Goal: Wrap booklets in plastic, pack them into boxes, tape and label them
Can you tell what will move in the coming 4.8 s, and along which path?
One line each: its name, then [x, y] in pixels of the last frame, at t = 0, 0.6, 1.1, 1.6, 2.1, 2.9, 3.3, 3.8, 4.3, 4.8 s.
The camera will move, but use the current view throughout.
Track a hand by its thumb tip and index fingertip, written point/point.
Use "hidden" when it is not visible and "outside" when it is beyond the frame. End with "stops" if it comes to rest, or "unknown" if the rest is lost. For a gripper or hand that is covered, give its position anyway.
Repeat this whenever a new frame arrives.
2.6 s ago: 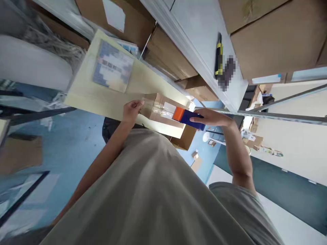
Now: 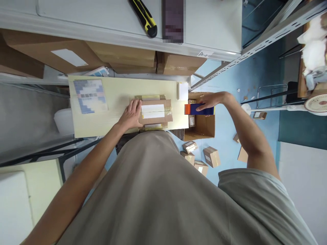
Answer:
small brown cardboard box: [155, 112] [156, 112] [152, 117] [152, 117] [149, 113] [152, 111] [140, 94] [140, 104] [133, 97] [136, 100]
orange and blue tape dispenser: hidden [179, 110] [146, 57] outside outside stops
left hand: [145, 126]/[141, 101] [143, 125]/[142, 102] [153, 99]/[141, 58] [122, 64]/[98, 24] [133, 113]/[133, 111] [132, 114]/[134, 109] [125, 118]/[122, 111] [120, 108]/[121, 102] [112, 108]/[114, 106] [125, 108]/[128, 98]

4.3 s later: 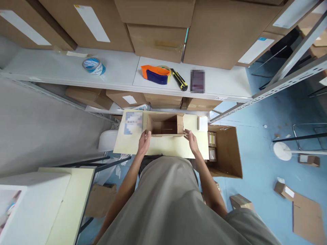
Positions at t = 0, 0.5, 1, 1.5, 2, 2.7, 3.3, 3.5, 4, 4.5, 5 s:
plastic-wrapped booklet: [133, 123] [133, 123] [133, 123] [132, 122] [130, 120] [139, 117] [173, 113] [172, 123] [165, 132] [163, 130] [168, 125]
left hand: [150, 132]/[150, 130] [158, 133]/[161, 125] [153, 137]/[150, 129] [137, 130]/[133, 126] [136, 128]/[135, 125] [138, 135]/[137, 126] [159, 123]/[147, 107] [159, 123]/[148, 108] [158, 131]/[162, 126] [154, 135]/[155, 126] [164, 141]/[162, 131]
right hand: [190, 130]/[184, 130] [173, 129]/[170, 127] [190, 133]/[187, 126] [183, 131]/[182, 127] [176, 133]/[176, 129] [142, 124]/[146, 114] [182, 117]/[178, 108] [179, 121]/[171, 115] [170, 130]/[163, 126] [174, 130]/[168, 127] [180, 124]/[182, 116]

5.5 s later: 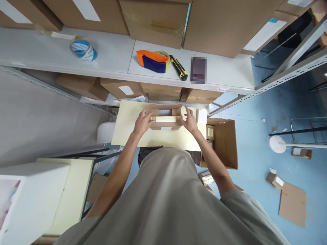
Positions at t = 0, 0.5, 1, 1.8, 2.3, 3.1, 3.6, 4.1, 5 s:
small brown cardboard box: [166, 118] [166, 118] [165, 118] [165, 126] [164, 124] stops
orange and blue tape dispenser: [153, 61] [153, 61] [153, 61] [153, 61] [153, 61] [165, 123] [163, 134] [161, 133] [164, 120]
left hand: [154, 122]/[153, 111] [151, 119]/[153, 113] [150, 117]/[149, 116] [151, 117]/[149, 109] [154, 93]/[153, 83] [162, 133]/[161, 132] [155, 124]/[155, 125] [152, 126]/[153, 127] [142, 124]/[143, 126]
right hand: [179, 117]/[183, 107] [181, 118]/[182, 110] [180, 116]/[179, 117] [176, 112]/[175, 109] [157, 65]/[155, 59] [163, 129]/[166, 127] [164, 140]/[168, 136] [161, 135]/[167, 134] [159, 124]/[168, 123]

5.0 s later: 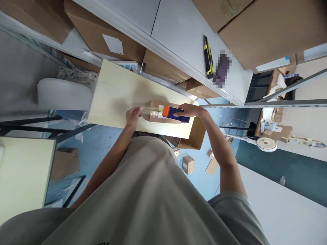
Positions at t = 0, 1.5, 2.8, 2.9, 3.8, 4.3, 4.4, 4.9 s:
small brown cardboard box: [162, 112] [162, 112] [166, 113] [167, 113] [167, 113] [164, 114] [163, 113] [171, 110]
orange and blue tape dispenser: [176, 114] [206, 117] [193, 112] [193, 103] [178, 32] stops
left hand: [142, 108]/[141, 110] [151, 111]/[147, 110] [180, 111]/[180, 111] [190, 109]/[190, 110] [168, 93]/[167, 85] [160, 115]/[153, 112] [160, 113]/[153, 112] [162, 116]/[158, 112]
right hand: [173, 118]/[178, 117] [207, 122]/[210, 120] [195, 119]/[196, 118] [196, 114]/[197, 110] [191, 50]/[193, 35] [173, 115]/[179, 113] [175, 115]/[178, 113] [189, 119]/[186, 114]

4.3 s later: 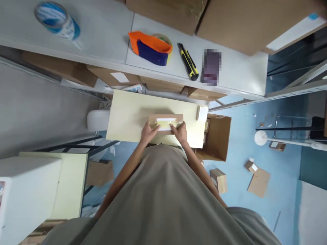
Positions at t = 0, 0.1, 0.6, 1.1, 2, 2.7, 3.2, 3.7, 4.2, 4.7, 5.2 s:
small brown cardboard box: [166, 124] [165, 124] [172, 120] [172, 119] [176, 119] [175, 118] [175, 118] [175, 118] [175, 118] [175, 118] [173, 115]
white adhesive label: [203, 114] [203, 114] [203, 114] [203, 114] [203, 114] [206, 122] [206, 123] [207, 146] [193, 135] [169, 134] [155, 130]
left hand: [158, 126]/[153, 124] [158, 125]/[153, 124] [160, 127]/[157, 123] [159, 130]/[159, 123] [187, 125]/[187, 118] [199, 125]/[200, 118] [197, 127]/[198, 120] [210, 131]/[207, 130] [181, 135]/[180, 134] [156, 136]/[157, 136] [142, 131]/[145, 132]
right hand: [172, 124]/[181, 121] [174, 124]/[180, 122] [189, 126]/[187, 122] [191, 133]/[188, 126] [201, 111]/[201, 107] [207, 127]/[206, 128] [209, 130]/[206, 129] [206, 143]/[205, 142] [199, 128]/[199, 122] [173, 126]/[176, 120] [160, 119]/[163, 117]

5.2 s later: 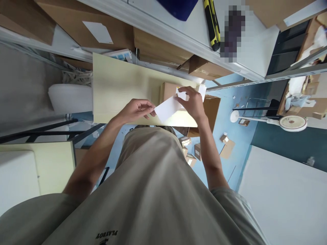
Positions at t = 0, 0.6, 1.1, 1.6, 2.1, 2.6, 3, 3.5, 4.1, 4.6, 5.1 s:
white adhesive label: [168, 109] [153, 115] [150, 114] [165, 113] [172, 109] [188, 112] [192, 114] [182, 119] [183, 97] stops
left hand: [156, 110]/[155, 112] [151, 115]/[152, 114] [114, 99]/[113, 100] unknown
right hand: [174, 97]/[176, 94] [150, 113]/[151, 115] [162, 120]/[164, 122] [172, 119]/[172, 121] [167, 125]/[165, 124] [197, 110]/[193, 112] [201, 112]/[196, 114] [194, 126]/[189, 127] [189, 96]/[188, 100] stops

